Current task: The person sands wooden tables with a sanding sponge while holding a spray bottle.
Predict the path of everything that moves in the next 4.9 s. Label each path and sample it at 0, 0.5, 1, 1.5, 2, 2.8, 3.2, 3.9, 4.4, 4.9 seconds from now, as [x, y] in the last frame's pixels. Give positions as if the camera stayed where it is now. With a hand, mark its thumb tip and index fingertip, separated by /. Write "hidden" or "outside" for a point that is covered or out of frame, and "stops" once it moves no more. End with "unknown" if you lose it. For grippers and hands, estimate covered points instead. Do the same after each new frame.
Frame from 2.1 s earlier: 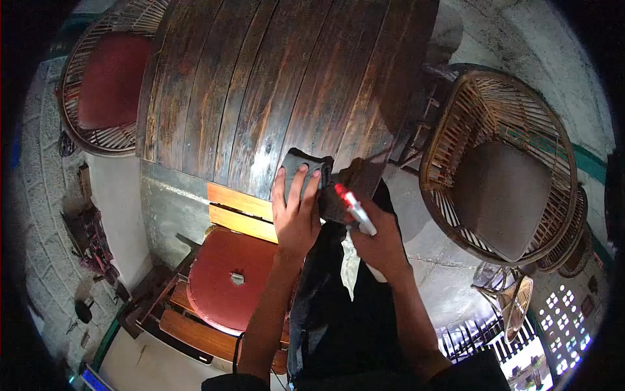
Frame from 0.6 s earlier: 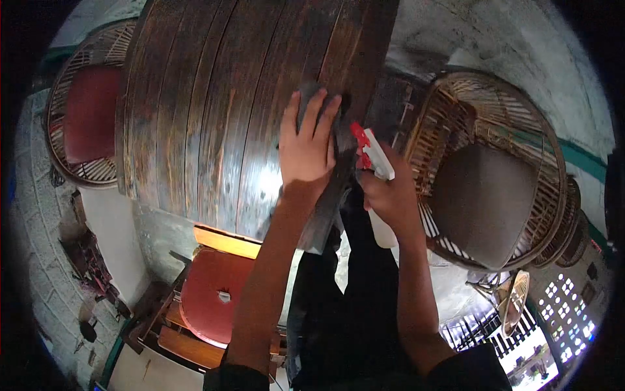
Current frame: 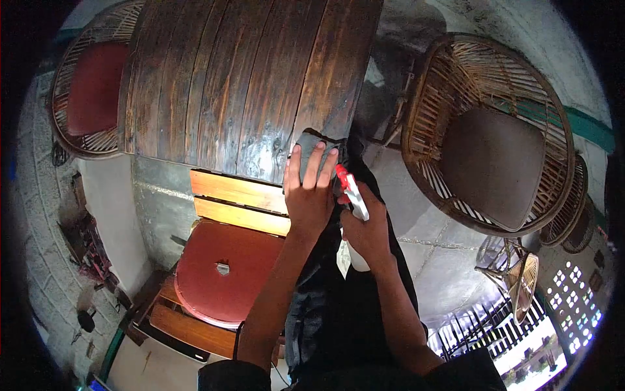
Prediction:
dark gray sanding sponge: [318, 153] [341, 54] outside [351, 5] [306, 159] [341, 47] outside [282, 74] [266, 90] outside
white spray bottle with red nozzle: [355, 208] [391, 92] outside [398, 58] [345, 208] [388, 89] outside [349, 66] [325, 81] outside
left hand: [328, 177]/[334, 152] [365, 74]/[363, 40] outside [369, 34]/outside [316, 186]/[317, 155] [368, 70]/[361, 33] outside [295, 98]/[295, 63] [279, 108]/[278, 76] outside
right hand: [347, 210]/[344, 187] [381, 90]/[378, 72] outside [384, 45]/[382, 37] [335, 212]/[328, 189] [375, 82]/[372, 70] outside [334, 65]/[326, 50] [312, 87]/[301, 65] outside

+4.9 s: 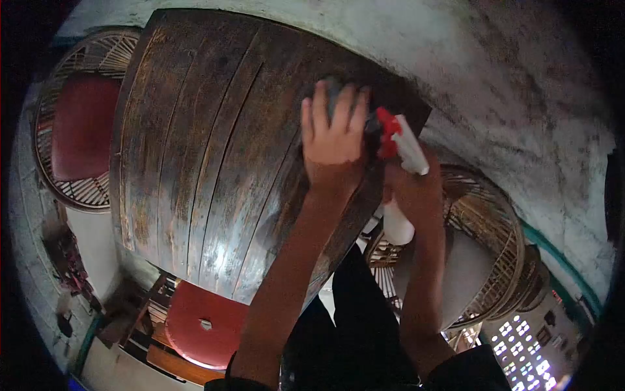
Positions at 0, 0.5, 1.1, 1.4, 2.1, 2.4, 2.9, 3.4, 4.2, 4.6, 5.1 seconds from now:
dark gray sanding sponge: [340, 102] [255, 194] [201, 287] [195, 267] [267, 90] [192, 205] [166, 277] [153, 242] [196, 89] [138, 248] [133, 247]
white spray bottle with red nozzle: [402, 171] [302, 225] [241, 291] [240, 249] [319, 86] [213, 200] [181, 279] [200, 162] [215, 78] [147, 236] [146, 207]
left hand: [362, 129]/[365, 87] [276, 213]/[262, 186] [217, 287]/[192, 285] [207, 266]/[187, 265] [297, 89]/[264, 68] [217, 208]/[178, 198] [175, 273]/[156, 275] [163, 238]/[145, 242] [215, 86]/[196, 71] [152, 247]/[128, 247] [145, 242]/[123, 241]
right hand: [388, 168]/[384, 139] [298, 235]/[280, 204] [244, 294]/[228, 285] [242, 258]/[224, 236] [312, 98]/[296, 80] [220, 209]/[200, 193] [185, 282]/[178, 275] [200, 173]/[193, 166] [209, 84]/[202, 72] [149, 240]/[146, 233] [147, 214]/[145, 208]

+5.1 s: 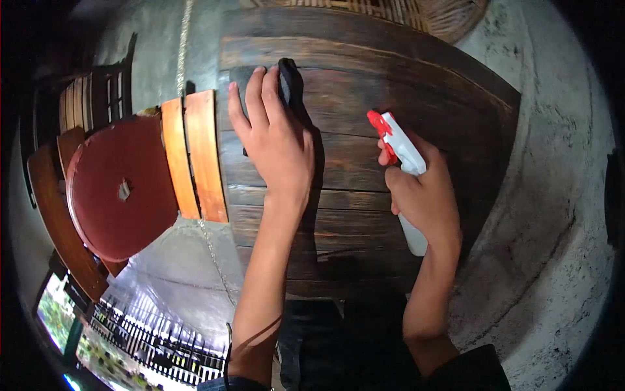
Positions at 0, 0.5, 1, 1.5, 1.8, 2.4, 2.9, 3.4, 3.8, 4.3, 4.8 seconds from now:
dark gray sanding sponge: [266, 90] [481, 122] [490, 124] [256, 22] [229, 22] [457, 54] [511, 93] [356, 7] outside [493, 67] [506, 93]
white spray bottle with red nozzle: [407, 174] [510, 193] [507, 193] [395, 105] [347, 88] [508, 154] [527, 174] [435, 88] [430, 101] [529, 166] [518, 175]
left hand: [284, 115]/[277, 69] [473, 148]/[497, 120] [493, 153]/[505, 133] [269, 47]/[256, 4] [236, 39]/[219, 9] [462, 75]/[473, 51] [514, 119]/[524, 99] [367, 35]/outside [267, 20]/outside [492, 94]/[507, 68] [505, 121]/[516, 99]
right hand: [394, 171]/[380, 145] [507, 181]/[504, 171] [506, 184]/[503, 162] [377, 94]/[357, 71] [325, 83]/[307, 66] [504, 141]/[495, 127] [525, 163]/[523, 145] [418, 78]/[404, 59] [415, 100]/[396, 69] [525, 158]/[523, 144] [514, 167]/[513, 146]

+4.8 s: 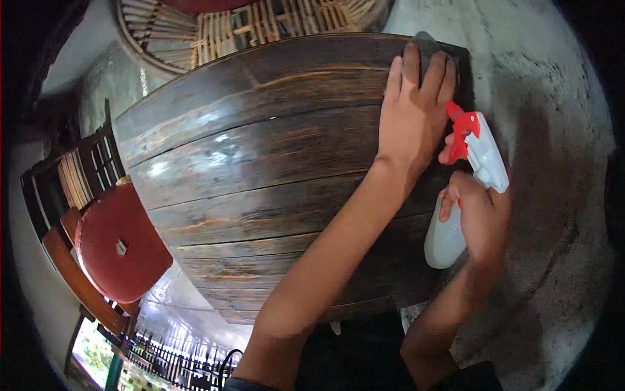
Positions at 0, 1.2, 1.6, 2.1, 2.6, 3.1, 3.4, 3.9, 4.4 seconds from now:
dark gray sanding sponge: [428, 59] [269, 51] [449, 59] [228, 124] [135, 193] [336, 124] [463, 127] [253, 184] [157, 228]
white spray bottle with red nozzle: [463, 186] [415, 143] [497, 164] [310, 235] [221, 251] [454, 226] [481, 228] [352, 273] [236, 291]
left hand: [439, 100]/[446, 62] [293, 87]/[291, 31] [467, 101]/[475, 66] [247, 166]/[235, 120] [157, 208]/[131, 184] [342, 164]/[354, 113] [464, 161]/[485, 130] [266, 220]/[259, 184] [181, 242]/[152, 223]
right hand: [452, 175]/[448, 141] [395, 125]/[382, 111] [491, 142]/[483, 127] [298, 237]/[283, 199] [213, 249]/[202, 225] [446, 216]/[444, 183] [476, 222]/[480, 191] [344, 274]/[336, 236] [233, 298]/[216, 270]

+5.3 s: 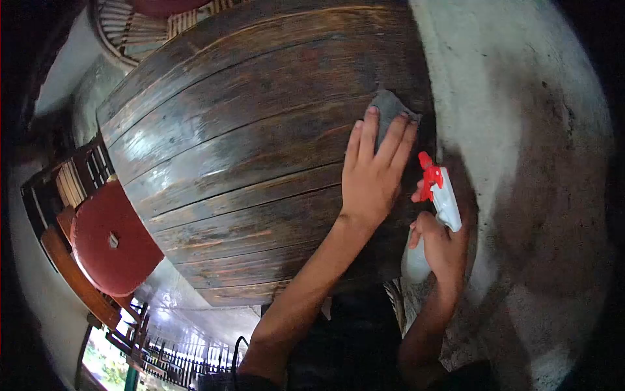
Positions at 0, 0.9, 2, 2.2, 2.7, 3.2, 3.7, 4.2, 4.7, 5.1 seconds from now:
dark gray sanding sponge: [391, 117] [149, 237] [324, 203] [249, 233] [226, 247] [414, 219] [257, 268] [276, 281] [416, 264] [297, 290]
white spray bottle with red nozzle: [432, 215] [235, 282] [363, 283] [303, 305] [283, 316] [390, 298] [275, 324] [300, 321] [376, 308] [288, 330]
left hand: [388, 159]/[412, 122] [169, 242]/[145, 229] [315, 245]/[341, 221] [241, 258]/[260, 246] [221, 262]/[235, 253] [394, 233]/[429, 232] [244, 280]/[267, 279] [267, 295]/[288, 288] [404, 272]/[428, 269] [283, 294]/[307, 300]
right hand: [418, 218]/[420, 182] [229, 289]/[216, 264] [358, 279]/[367, 251] [297, 301]/[308, 277] [271, 318]/[284, 298] [395, 287]/[402, 273] [269, 319]/[280, 308] [295, 319]/[312, 306] [377, 305]/[388, 292] [282, 327]/[293, 318]

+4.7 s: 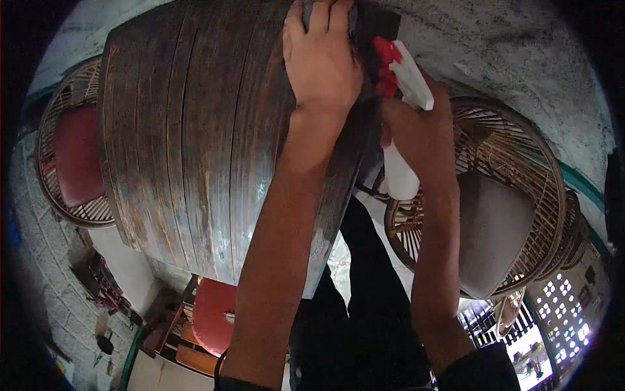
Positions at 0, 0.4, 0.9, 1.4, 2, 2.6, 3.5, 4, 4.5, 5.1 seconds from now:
dark gray sanding sponge: [323, 14] [294, 201] [300, 268] [362, 65] [303, 193] [260, 270] [283, 55] [238, 272] [236, 171] [245, 59]
white spray bottle with red nozzle: [404, 112] [364, 262] [341, 297] [420, 133] [368, 261] [317, 298] [377, 135] [289, 294] [326, 182] [357, 110]
left hand: [350, 37]/outside [306, 222]/[311, 200] [317, 281]/[313, 266] [380, 94]/[391, 56] [318, 219]/[321, 196] [273, 282]/[265, 268] [313, 87]/[308, 45] [260, 284]/[237, 270] [263, 192]/[242, 160] [278, 84]/[259, 45]
right hand: [388, 104]/[384, 76] [352, 264]/[352, 240] [333, 300]/[330, 282] [404, 122]/[403, 98] [358, 264]/[356, 242] [311, 304]/[302, 287] [364, 134]/[353, 95] [289, 301]/[274, 288] [322, 191]/[294, 157] [343, 109]/[330, 86]

